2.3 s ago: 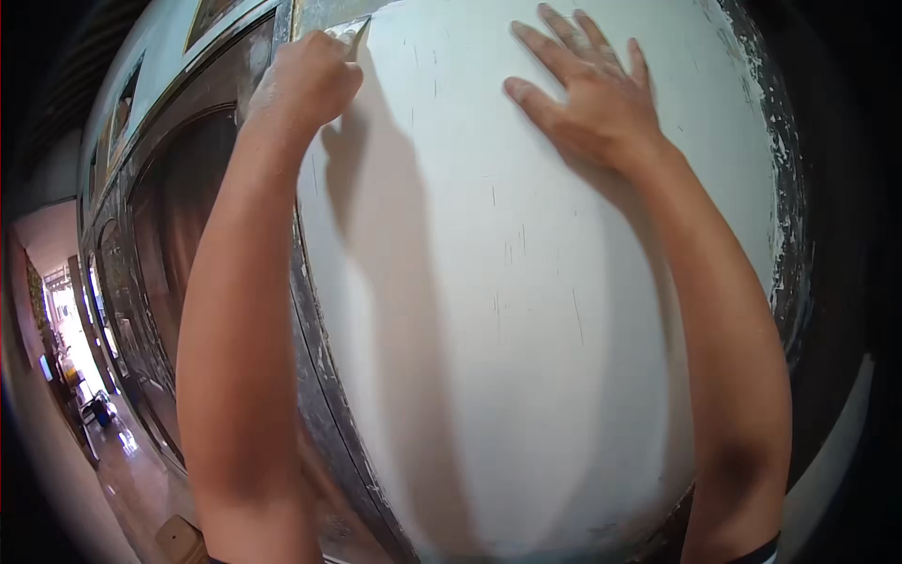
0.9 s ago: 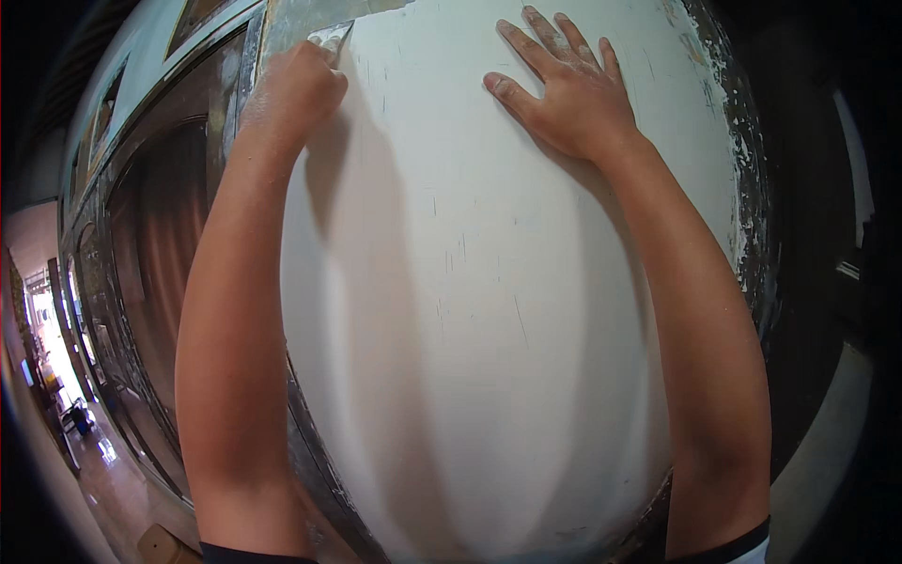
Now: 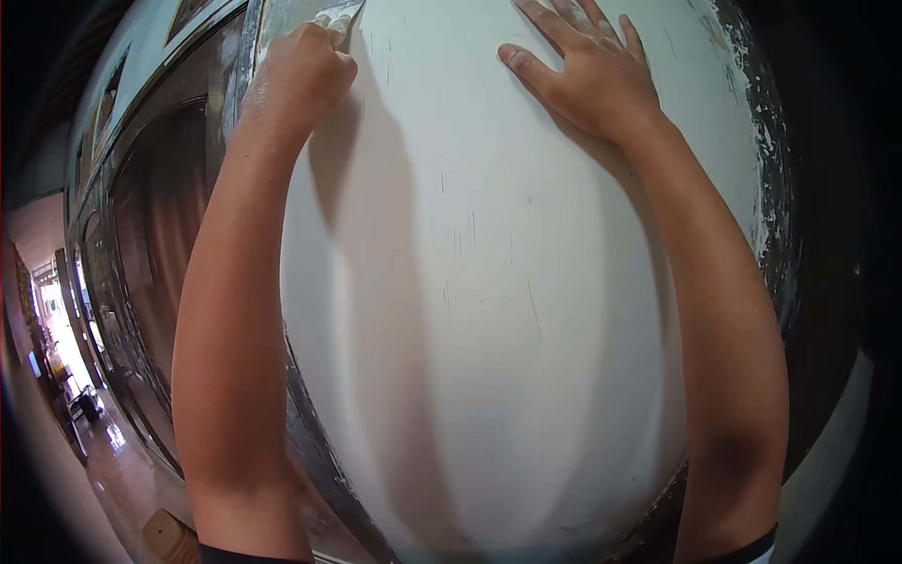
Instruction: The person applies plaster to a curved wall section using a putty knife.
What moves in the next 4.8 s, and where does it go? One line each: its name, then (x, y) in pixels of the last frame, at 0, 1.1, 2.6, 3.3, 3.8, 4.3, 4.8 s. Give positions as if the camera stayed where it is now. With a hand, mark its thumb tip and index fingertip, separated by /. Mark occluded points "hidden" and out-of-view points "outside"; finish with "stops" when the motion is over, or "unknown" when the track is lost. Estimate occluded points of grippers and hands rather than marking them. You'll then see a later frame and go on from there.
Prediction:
metal putty knife: (345, 20) (359, 7) outside outside outside outside outside
left hand: (332, 57)/(332, 40) (334, 42)/(339, 30) (361, 41)/(368, 30) (378, 32)/(379, 23) (384, 19)/(383, 20) (390, 2)/(387, 4) outside
right hand: (515, 53)/outside (533, 65)/(549, 9) unknown

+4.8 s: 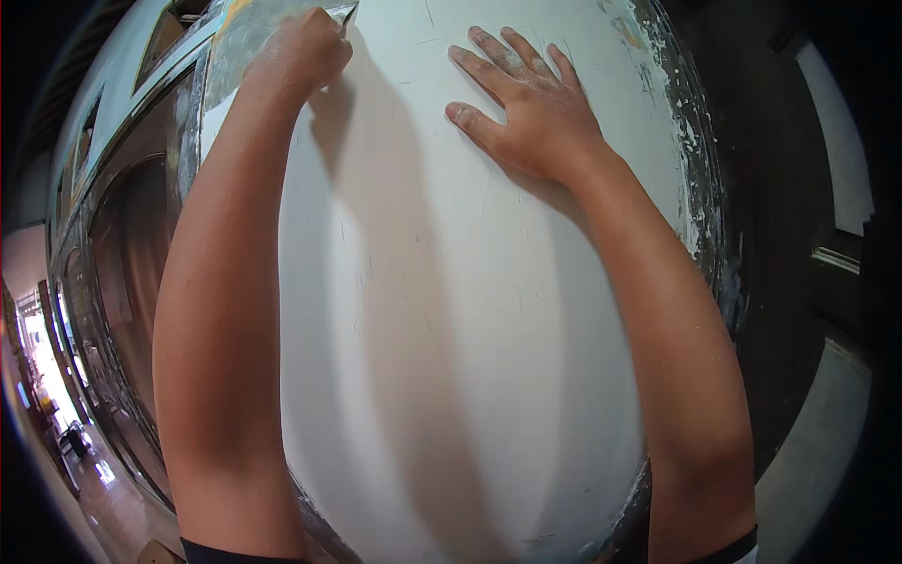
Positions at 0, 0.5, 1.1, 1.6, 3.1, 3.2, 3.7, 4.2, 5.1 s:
metal putty knife: (342, 17) (349, 10) (359, 12) (365, 5) (491, 13) (508, 17) (552, 37) (549, 22) (547, 10)
left hand: (322, 48)/(321, 49) (329, 45)/(330, 45) (340, 48)/(340, 42) (351, 36)/(348, 27) (500, 35)/(480, 19) (512, 38)/(486, 20) (403, 75)/(387, 47) (394, 88)/(377, 49) (392, 95)/(374, 53)

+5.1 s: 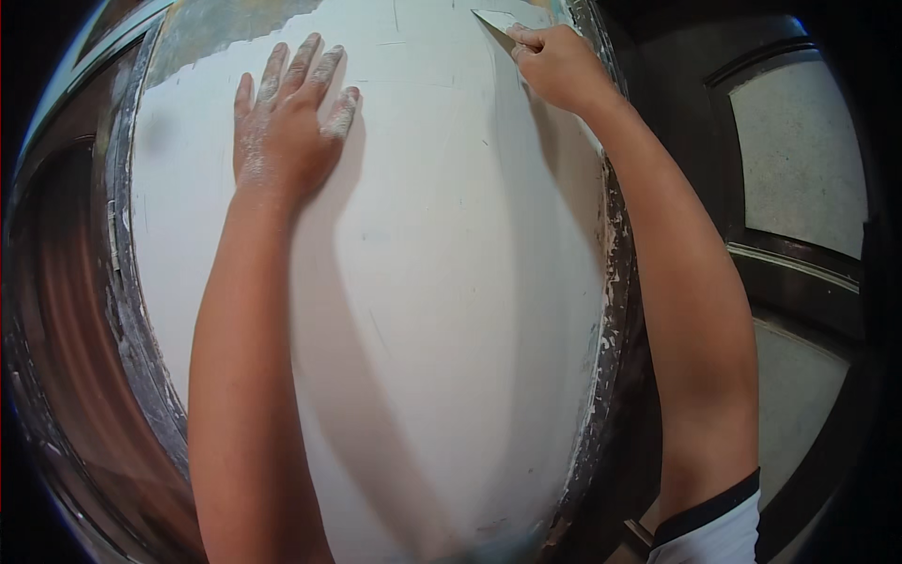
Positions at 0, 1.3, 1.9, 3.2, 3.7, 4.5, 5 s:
metal putty knife: (505, 30) (516, 13) (515, 3) (525, 10) (532, 24) (543, 22) (546, 19)
right hand: (521, 49)/(514, 29) (540, 32)/(534, 34) (538, 22)/(532, 19) (550, 25)/(547, 22) (557, 45)/(545, 35) (567, 39)/(556, 31) (566, 38)/(559, 29)

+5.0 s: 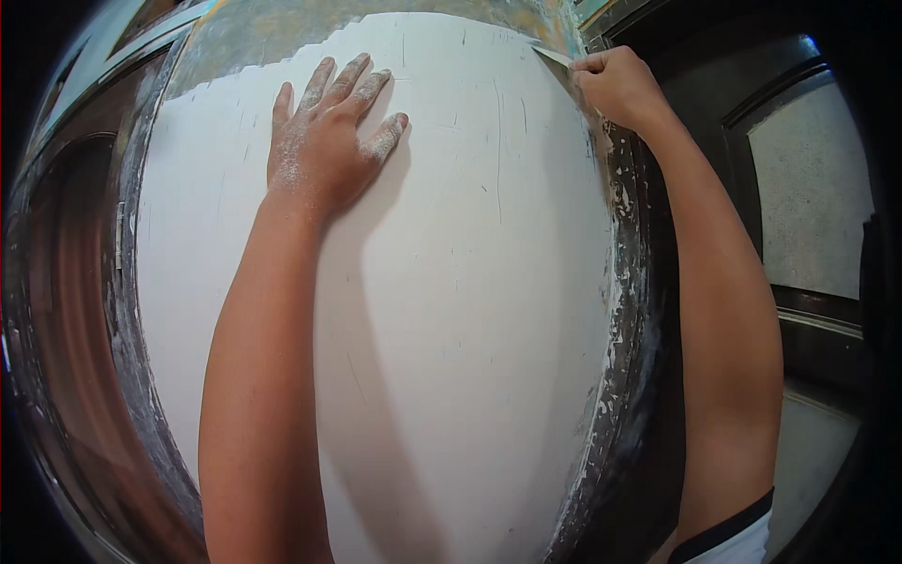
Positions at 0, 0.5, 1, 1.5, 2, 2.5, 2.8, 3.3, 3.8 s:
metal putty knife: (560, 58) (566, 71) (561, 65) (555, 62) (551, 60) (551, 61) (550, 54) (546, 57) (539, 47)
right hand: (579, 78)/(573, 69) (593, 93)/(580, 81) (586, 88)/(576, 80) (579, 83)/(571, 76) (572, 79)/(570, 71) (579, 80)/(571, 70) (572, 70)/(566, 61) (572, 72)/(565, 63) (561, 62)/(557, 57)

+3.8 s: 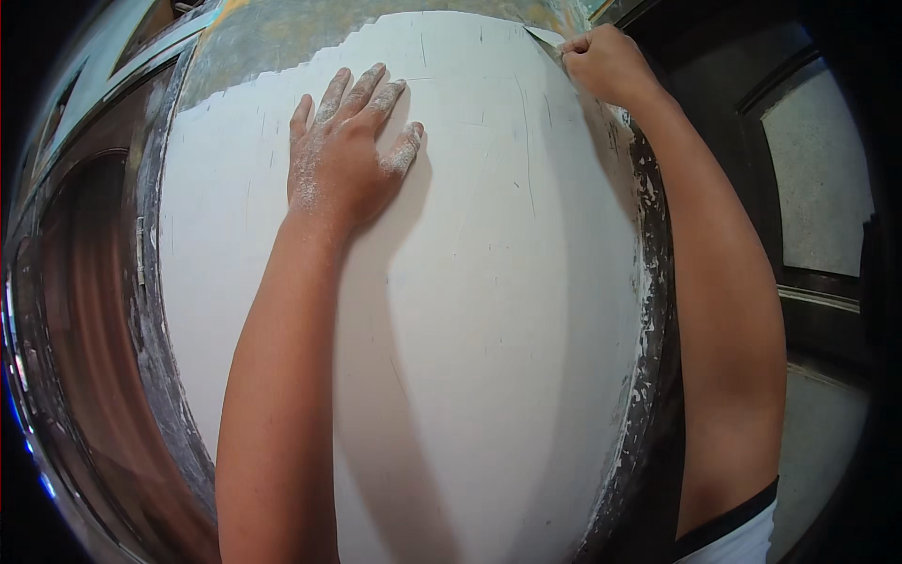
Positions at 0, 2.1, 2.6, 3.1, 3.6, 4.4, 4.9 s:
metal putty knife: (550, 41) (520, 25) (525, 39) (516, 42) (504, 30) (497, 27) (495, 25)
left hand: (407, 127)/(392, 84) (389, 126)/(384, 84) (388, 127)/(383, 86) (390, 133)/(377, 85) (384, 122)/(357, 72) (364, 129)/(344, 79) (355, 133)/(338, 85)
right hand: (573, 55)/(568, 50) (548, 35)/(550, 40) (557, 44)/(561, 51) (544, 49)/(543, 49) (531, 35)/(540, 41) (528, 32)/(532, 38) (515, 28)/(523, 35)

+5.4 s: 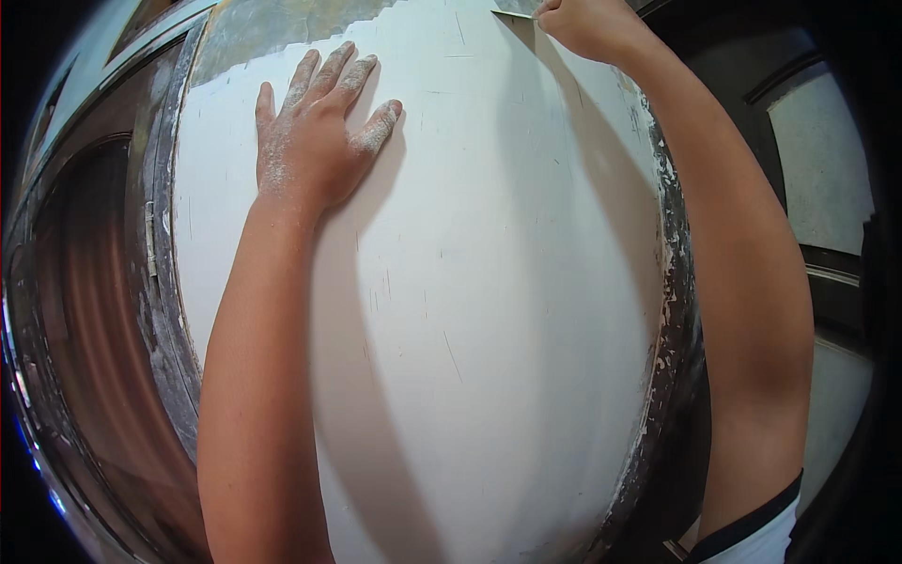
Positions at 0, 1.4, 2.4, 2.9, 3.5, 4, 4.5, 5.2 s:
metal putty knife: (520, 14) (499, 4) (497, 7) (471, 7) (491, 7) (487, 11) (477, 1) (469, 6)
right hand: (554, 18)/(555, 24) (527, 12)/(531, 15) (527, 14)/(533, 20) (515, 16)/(516, 22) (524, 17)/(524, 25) (519, 22)/(521, 33) (511, 10)/(511, 20) (502, 16)/(506, 28)

